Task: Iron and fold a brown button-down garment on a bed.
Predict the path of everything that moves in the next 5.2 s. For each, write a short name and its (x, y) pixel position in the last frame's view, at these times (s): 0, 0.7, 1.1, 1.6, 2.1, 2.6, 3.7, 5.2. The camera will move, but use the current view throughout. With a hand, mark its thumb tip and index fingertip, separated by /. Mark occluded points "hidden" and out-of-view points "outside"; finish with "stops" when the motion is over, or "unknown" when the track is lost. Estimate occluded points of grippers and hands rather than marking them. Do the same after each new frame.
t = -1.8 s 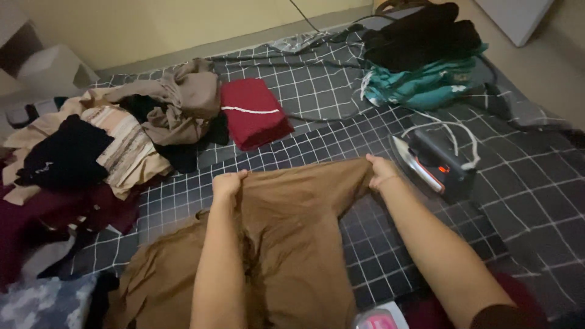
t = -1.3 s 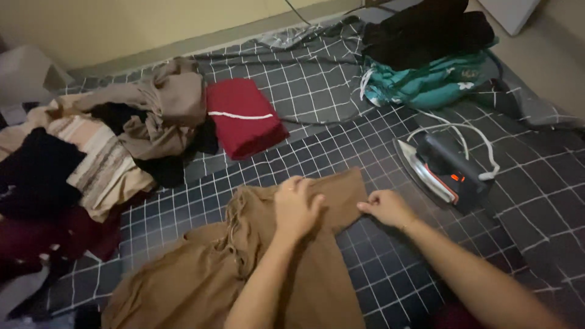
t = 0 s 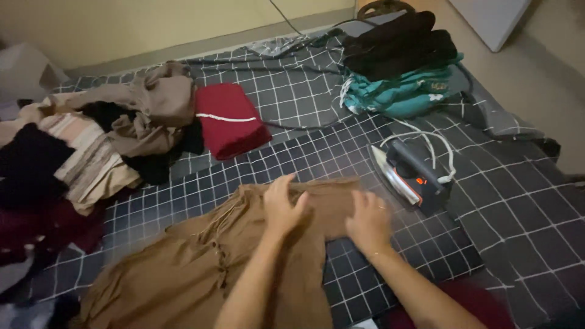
brown button-down shirt: (233, 265) (215, 308) (215, 308) (215, 308) (222, 293) (207, 289) (219, 285) (225, 284)
dark grey electric iron: (411, 178) (411, 178) (411, 178) (411, 178) (411, 178) (398, 181) (277, 212) (325, 211)
clear spray bottle with pink nozzle: hidden outside (388, 295) (383, 293) outside outside stops
left hand: (305, 196)/(295, 175) (295, 275)/(282, 242) (294, 279)/(280, 253) (291, 279)/(277, 254) (261, 243)/(246, 230) (246, 205)/(234, 208) (240, 202)/(237, 204) (241, 204)/(235, 205)
right hand: (351, 217)/(355, 192) outside (361, 267)/(363, 247) (360, 270)/(357, 250) outside (382, 167)/(397, 158) (262, 196)/(276, 189) (318, 188)/(333, 185)

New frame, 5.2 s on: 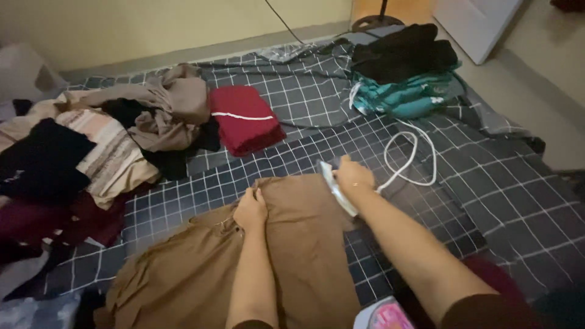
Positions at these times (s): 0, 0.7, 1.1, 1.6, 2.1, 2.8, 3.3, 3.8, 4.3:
brown button-down shirt: (251, 260) (262, 250) (215, 200) (175, 114) (221, 214) (223, 212) (219, 210) (217, 210) (205, 205)
dark grey electric iron: (342, 190) (378, 157) (381, 159) (385, 162) (389, 165) (377, 157) (276, 245) (328, 217) (239, 240)
left hand: (259, 189)/(253, 191) (265, 184)/(265, 188) (122, 95)/(128, 103) (169, 179)/(158, 173) (238, 269)/(224, 276) (229, 269)/(219, 267) (237, 284)/(220, 272) (232, 281)/(217, 270) (220, 284)/(207, 275)
right hand: (333, 171)/(346, 168) (358, 157)/(368, 140) (279, 129)/(279, 113) (306, 95)/(302, 80) (341, 228)/(336, 222) (383, 139)/(387, 132) (264, 243)/(273, 224) (317, 209)/(329, 199) (228, 241)/(237, 229)

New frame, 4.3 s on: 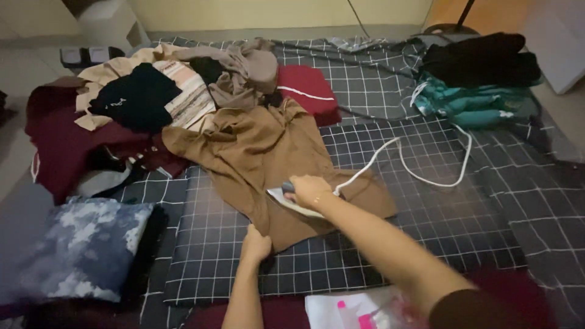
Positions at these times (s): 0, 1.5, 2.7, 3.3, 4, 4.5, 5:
brown button-down shirt: (265, 169) (283, 175) (279, 214) (275, 289) (301, 277) (303, 291) (289, 278)
dark grey electric iron: (300, 198) (397, 197) (458, 195) stops
left hand: (267, 238)/(256, 228) (324, 222)/(299, 205) (281, 181)/(285, 149) (168, 239)/(193, 197) (262, 215)/(258, 212) (231, 218)/(233, 216) (191, 172)/(181, 179)
right hand: (287, 200)/(295, 192) (387, 192)/(399, 186) (335, 224)/(328, 227) (327, 236)/(315, 215) (371, 231)/(383, 219) (391, 209)/(389, 210) (396, 182)/(398, 190)

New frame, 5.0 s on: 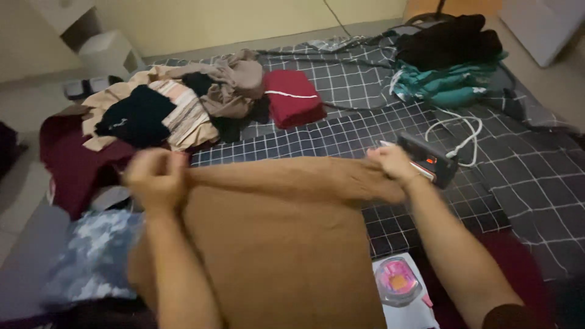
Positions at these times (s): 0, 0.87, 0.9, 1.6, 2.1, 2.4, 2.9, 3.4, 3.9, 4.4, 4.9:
brown button-down shirt: (274, 242) (279, 224) (279, 223) (271, 238) (283, 228) (286, 226) (293, 226) (295, 235) (294, 212) (284, 214) (286, 204)
left hand: (175, 152)/(168, 158) (285, 174)/(269, 165) (305, 180)/(288, 172) (341, 263)/(333, 258) (264, 191)/(252, 192) (245, 185)/(243, 193) (244, 188)/(246, 175) (249, 190)/(246, 181) (303, 158)/(290, 141) (352, 149)/(348, 151) (362, 159)/(357, 153)
right hand: (368, 152)/(372, 160) (355, 155)/(358, 142) (354, 159)/(358, 144) (377, 217)/(379, 201) (355, 194)/(368, 197) (373, 174)/(379, 172) (383, 200)/(362, 190) (375, 183)/(368, 178) (369, 165)/(375, 153) (362, 188)/(369, 171) (358, 193)/(366, 181)

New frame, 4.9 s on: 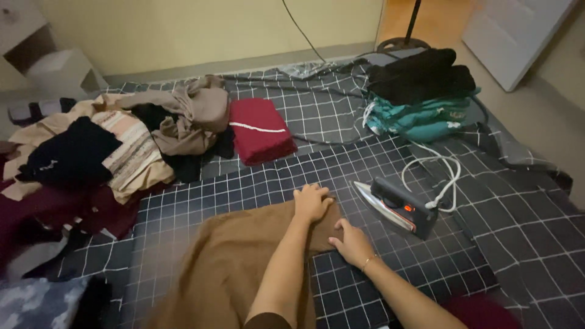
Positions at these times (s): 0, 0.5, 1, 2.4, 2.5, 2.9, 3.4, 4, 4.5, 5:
brown button-down shirt: (242, 265) (235, 269) (222, 300) (222, 300) (222, 300) (222, 300) (222, 300) (222, 300) (233, 291) (188, 184)
dark grey electric iron: (399, 207) (399, 207) (399, 207) (301, 227) (273, 244) (279, 228) (314, 244) (343, 221) (383, 199) (384, 197)
left hand: (333, 200)/(327, 193) (315, 198)/(309, 192) (304, 252)/(287, 209) (227, 248)/(209, 229) (228, 249)/(208, 228) (230, 249)/(208, 227) (234, 248)/(207, 227) (235, 248)/(206, 227) (224, 235)/(195, 221) (111, 92)/(100, 78)
right hand: (329, 240)/(337, 226) (320, 243)/(320, 228) (299, 226)/(301, 203) (294, 217)/(299, 207) (264, 238)/(274, 225) (267, 216)/(280, 205) (303, 244)/(312, 229) (332, 206)/(347, 199) (377, 179)/(386, 173) (308, 87)/(301, 85)

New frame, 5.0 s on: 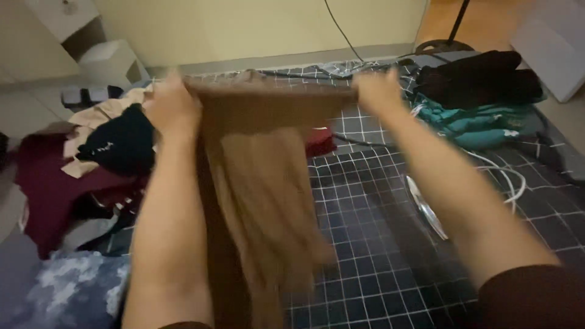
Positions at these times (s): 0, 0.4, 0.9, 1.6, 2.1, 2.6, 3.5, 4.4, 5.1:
brown button-down shirt: (256, 183) (270, 146) (277, 228) (266, 224) (264, 224) (264, 221) (277, 225) (273, 234) (281, 250)
dark grey electric iron: (428, 207) (428, 207) (428, 207) (334, 237) (373, 240) (298, 247) (372, 242) (465, 230) (490, 238)
left hand: (184, 90)/(176, 76) (215, 176)/(207, 184) (275, 282)/(249, 275) (274, 276)/(251, 262) (262, 290)/(248, 261) (262, 290)/(244, 261) (352, 266)/(340, 245) (334, 313)/(328, 317) outside
right hand: (365, 93)/(357, 91) (380, 126)/(381, 126) (403, 263)/(398, 246) (322, 226)/(331, 215) (364, 224)/(379, 219) (284, 243)/(294, 232) (361, 226)/(376, 221) (447, 217)/(466, 200) (423, 205)/(415, 206)

